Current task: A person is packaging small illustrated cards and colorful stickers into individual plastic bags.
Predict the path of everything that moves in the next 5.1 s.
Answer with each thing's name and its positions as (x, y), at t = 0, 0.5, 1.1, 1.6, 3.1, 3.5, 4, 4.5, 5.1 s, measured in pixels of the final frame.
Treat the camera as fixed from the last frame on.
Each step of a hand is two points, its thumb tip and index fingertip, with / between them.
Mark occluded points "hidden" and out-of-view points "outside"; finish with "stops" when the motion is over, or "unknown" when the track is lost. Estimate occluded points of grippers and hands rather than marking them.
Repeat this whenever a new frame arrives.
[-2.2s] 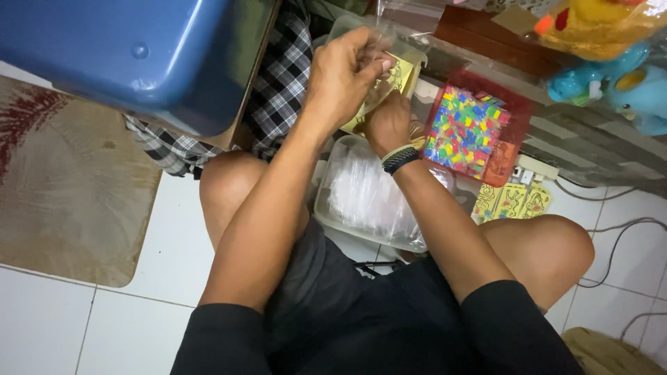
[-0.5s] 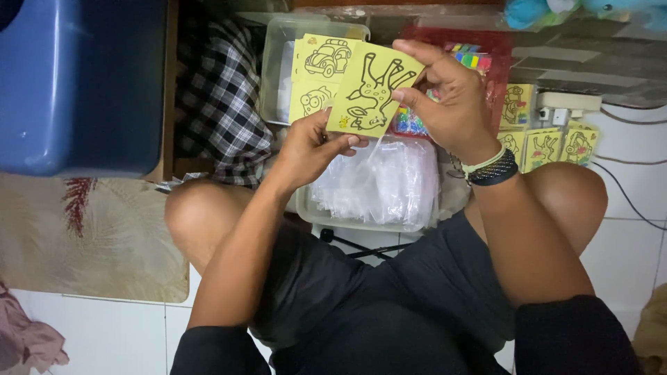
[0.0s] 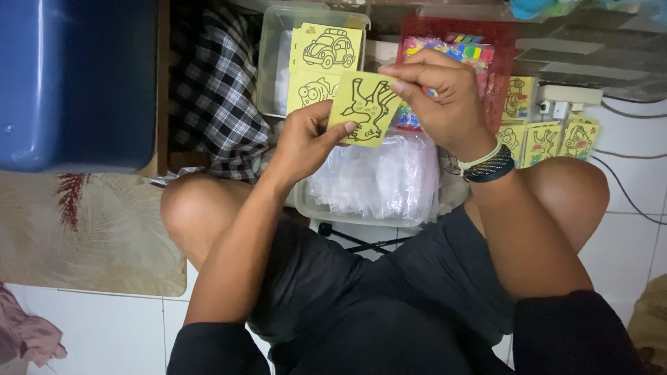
yellow deer card: (365, 108) (341, 142) (353, 129) (350, 135) (325, 115) (327, 118) (354, 138) (352, 140) (343, 125)
clear plastic bag: (363, 117) (343, 138) (355, 122) (352, 128) (326, 108) (328, 111) (357, 130) (354, 134) (345, 120)
multicolored sticker strip: hidden hidden hidden hidden hidden (427, 94) (397, 84) (377, 106) (356, 122)
left hand: (350, 127)/(354, 120) (338, 120)/(342, 107) (343, 129)/(346, 113) (344, 132)/(345, 121) (314, 112)/(315, 99) (319, 118)/(321, 98) (339, 139)/(345, 120) (342, 141)/(347, 123) (331, 128)/(332, 107)
right hand: (394, 87)/(383, 71) (362, 135)/(356, 114) (424, 64)/(428, 59) (377, 116)/(366, 103) (421, 118)/(422, 89) (425, 99)/(428, 95) (407, 82)/(411, 74) (384, 107)/(386, 100) (396, 89)/(387, 69)

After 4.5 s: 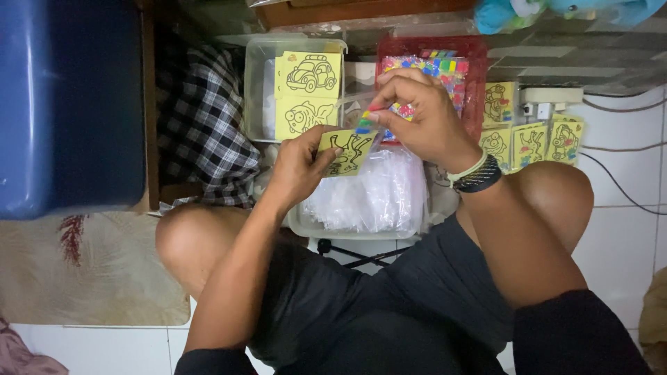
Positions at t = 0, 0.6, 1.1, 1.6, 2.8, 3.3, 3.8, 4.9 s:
yellow deer card: (345, 152) (335, 137) (305, 123) (303, 120) (341, 151) stops
clear plastic bag: (347, 146) (337, 132) (306, 117) (304, 112) (343, 146) stops
multicolored sticker strip: (368, 120) (348, 134) (319, 113) (319, 110) (351, 153) (345, 157) (346, 153) (350, 166)
left hand: (335, 154)/(339, 135) (324, 141)/(324, 120) (296, 122)/(295, 104) (295, 119)/(291, 99) (329, 153)/(336, 135) (331, 148)/(335, 128) (329, 146)/(332, 123) (337, 140)/(342, 119)
right hand: (374, 120)/(377, 113) (385, 102)/(376, 83) (366, 135)/(361, 133) (367, 127)/(368, 126) (368, 124)/(370, 119) (351, 125)/(347, 114) (357, 118)/(355, 117) (365, 106)/(365, 116)

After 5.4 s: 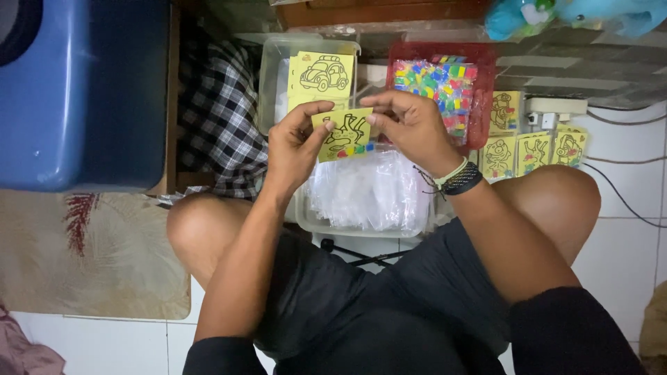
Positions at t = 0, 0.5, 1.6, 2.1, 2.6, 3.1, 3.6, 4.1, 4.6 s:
yellow deer card: (345, 133) (347, 131) (349, 124) (357, 111) (363, 98) (382, 83) (433, 53) (552, 41) (551, 239)
clear plastic bag: (346, 133) (348, 131) (351, 124) (359, 111) (366, 97) (385, 82) (436, 53) (553, 42) (551, 239)
multicolored sticker strip: (355, 150) (355, 145) (368, 142) (379, 131) (387, 121) (405, 111) (459, 88) (563, 76) hidden
left hand: (336, 126)/(336, 105) (328, 118)/(331, 111) (325, 116)/(324, 116) (320, 108)/(322, 113) (341, 160)/(342, 154) (338, 181)/(344, 164) (340, 178)/(342, 164) (341, 166)/(342, 155) (347, 165)/(348, 159)
right hand: (367, 120)/(361, 102) (373, 113)/(371, 106) (366, 119)/(369, 97) (383, 104)/(384, 97) (393, 93)/(395, 83) (412, 82)/(416, 71) (474, 50)/(485, 36) (611, 45)/(607, 39) (563, 250)/(569, 250)

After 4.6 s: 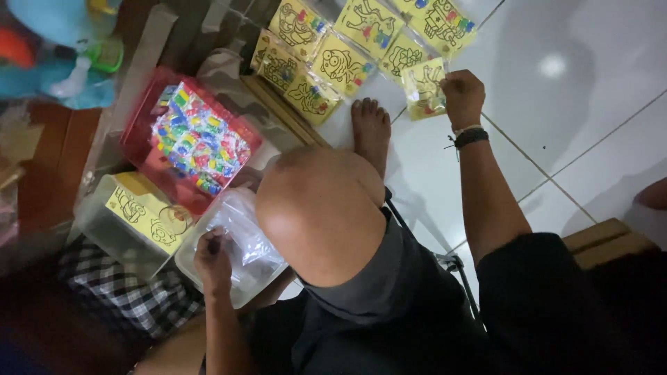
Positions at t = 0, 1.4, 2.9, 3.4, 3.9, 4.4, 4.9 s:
clear plastic bag: hidden hidden hidden (146, 293) (84, 280) (75, 286) outside
left hand: (227, 239)/(222, 233) (218, 254)/(212, 251) (268, 256)/(253, 228) (166, 292)/(84, 282) (108, 291)/(100, 287) (103, 290)/(94, 296) (15, 332)/outside
right hand: (444, 84)/(446, 79) (386, 98)/(390, 93) (146, 237)/(142, 235) (138, 282)/(134, 284) (74, 259)/(33, 252) (101, 284)/(71, 286) (72, 257)/(59, 260)

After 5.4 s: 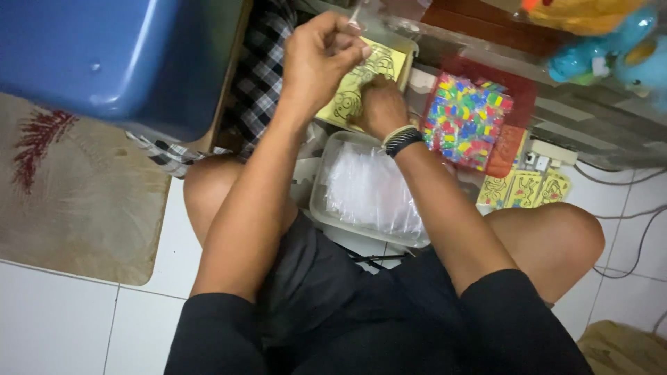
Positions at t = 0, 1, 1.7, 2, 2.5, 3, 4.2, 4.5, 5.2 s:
yellow fish card: (345, 106) (350, 112) (546, 93) (506, 103) (482, 102) (475, 103) (400, 166) (396, 166) (398, 151)
clear plastic bag: (380, 21) (395, 21) (436, 112) (439, 148) (423, 150) (423, 158) (409, 162) (407, 163) (411, 146)
left hand: (363, 51)/(358, 35) (375, 44)/(371, 28) (413, 133)/(412, 122) (421, 159)/(422, 143) (415, 158)/(418, 143) (414, 156)/(425, 145) (411, 152)/(414, 145) (411, 148)/(417, 137) (401, 144)/(399, 141)
right hand: (355, 120)/(364, 98) (357, 107)/(358, 102) (551, 125)/(615, 89) (525, 128)/(572, 98) (499, 126)/(535, 87) (499, 121)/(522, 83) (433, 162)/(433, 147) (430, 161)/(427, 145) (485, 122)/(483, 108)

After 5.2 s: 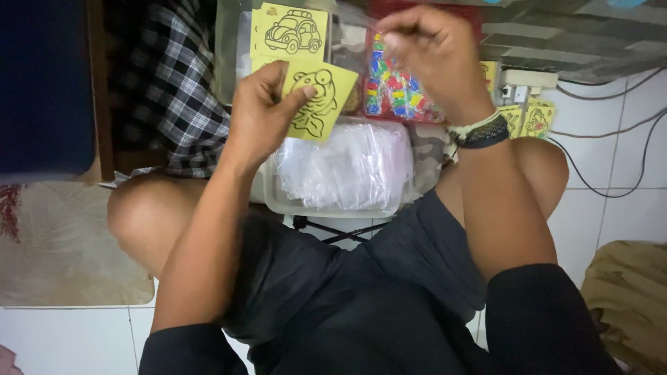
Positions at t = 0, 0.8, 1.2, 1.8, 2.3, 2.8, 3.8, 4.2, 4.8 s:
yellow fish card: (317, 101) (294, 78) (314, 81) (329, 102) (328, 106) (302, 59) (284, 41) (280, 38) (293, 49)
clear plastic bag: (320, 92) (296, 68) (317, 72) (334, 96) (333, 99) (304, 51) (285, 36) (282, 34) (294, 42)
multicolored sticker strip: hidden hidden (423, 31) (372, 73) (358, 92) (321, 35) (300, 18) (299, 13) (310, 26)
left hand: (308, 92)/(306, 89) (284, 72)/(279, 53) (303, 78)/(299, 64) (321, 103)/(320, 87) (324, 104)/(323, 88) (293, 58)/(288, 42) (273, 43)/(267, 26) (268, 36)/(263, 15) (282, 47)/(278, 39)
right hand: (390, 44)/(383, 27) (392, 89)/(388, 83) (430, 43)/(428, 28) (387, 77)/(371, 65) (378, 70)/(368, 43) (404, 43)/(400, 22) (358, 102)/(349, 95) (358, 77)/(348, 65) (359, 75)/(357, 68)

